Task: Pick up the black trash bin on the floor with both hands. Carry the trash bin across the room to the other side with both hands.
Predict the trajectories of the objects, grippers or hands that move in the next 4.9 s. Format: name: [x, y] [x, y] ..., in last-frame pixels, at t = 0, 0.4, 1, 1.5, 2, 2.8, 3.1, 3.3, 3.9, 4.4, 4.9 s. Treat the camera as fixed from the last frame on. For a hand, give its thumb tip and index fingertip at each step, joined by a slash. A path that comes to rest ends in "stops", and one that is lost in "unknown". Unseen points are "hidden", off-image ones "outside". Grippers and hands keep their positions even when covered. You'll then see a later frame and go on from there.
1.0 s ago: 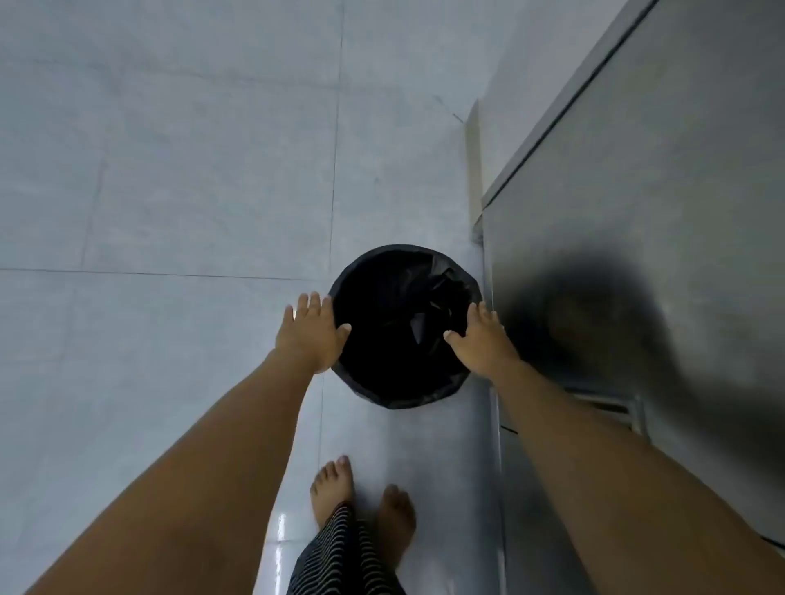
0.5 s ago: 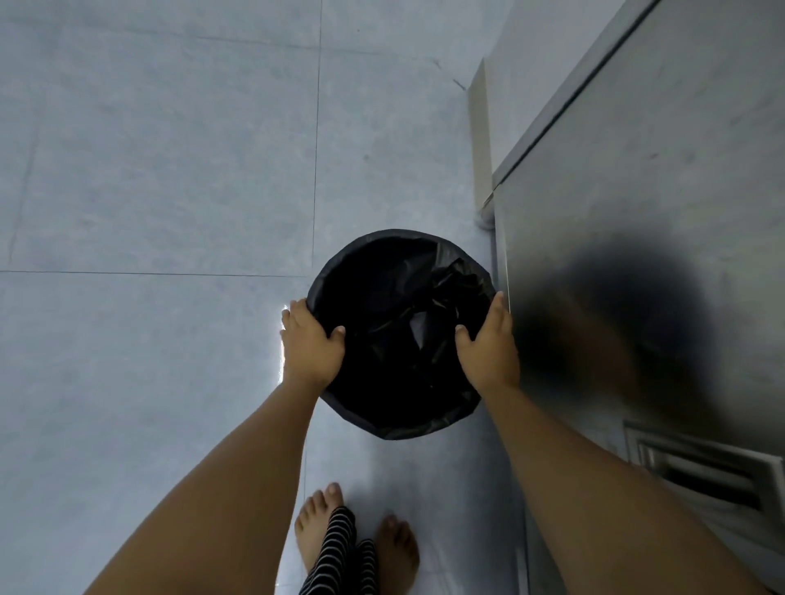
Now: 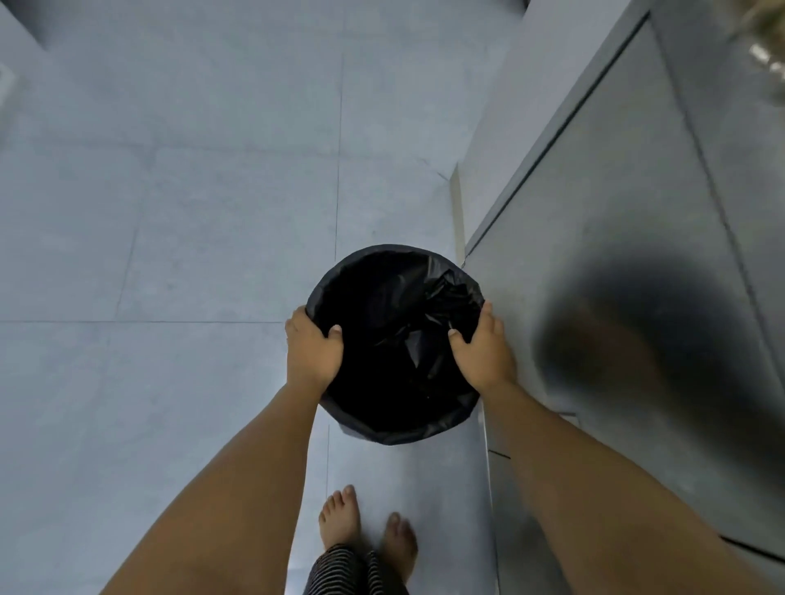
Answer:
black trash bin with bag liner: [396, 343] [373, 307] [297, 172] outside outside outside outside outside outside outside outside
left hand: [336, 327]/[315, 313] [280, 282]/[226, 247] [136, 90]/[80, 77] outside outside outside outside outside outside outside outside
right hand: [454, 327]/[490, 299] [486, 265]/[554, 214] [457, 82]/[560, 22] outside outside outside outside outside outside outside outside

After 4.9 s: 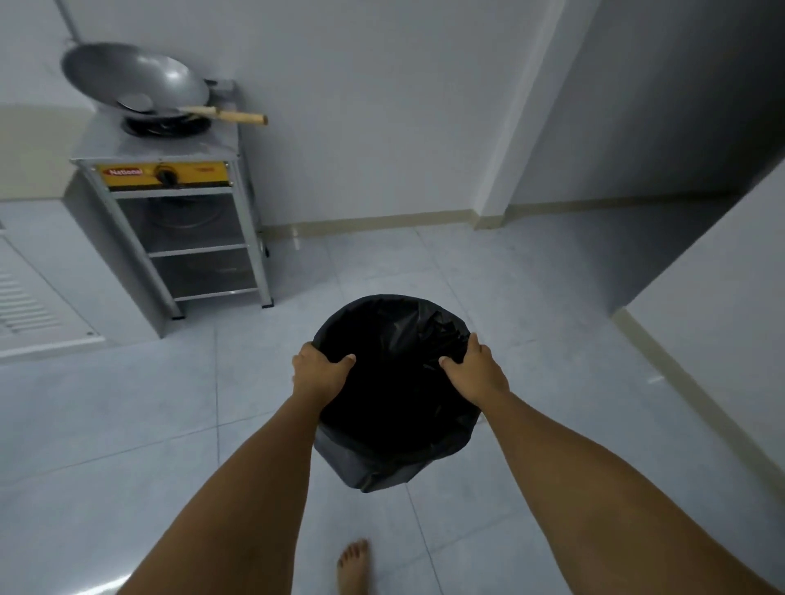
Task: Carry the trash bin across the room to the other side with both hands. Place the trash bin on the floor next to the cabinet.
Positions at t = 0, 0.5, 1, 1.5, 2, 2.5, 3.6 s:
black trash bin with bag liner: [395, 385] [369, 298] [356, 234] [331, 214] [321, 243] [321, 263] [314, 239]
left hand: [354, 355]/[319, 352] [334, 269]/[304, 274] [331, 217]/[302, 226] [310, 201]/[289, 209] [301, 234]/[283, 240] [302, 256]/[288, 259] [294, 235]/[281, 235]
right hand: [441, 356]/[474, 332] [403, 265]/[428, 248] [383, 202]/[398, 191] [350, 190]/[365, 183] [335, 226]/[347, 219] [335, 250]/[345, 241] [332, 235]/[341, 226]

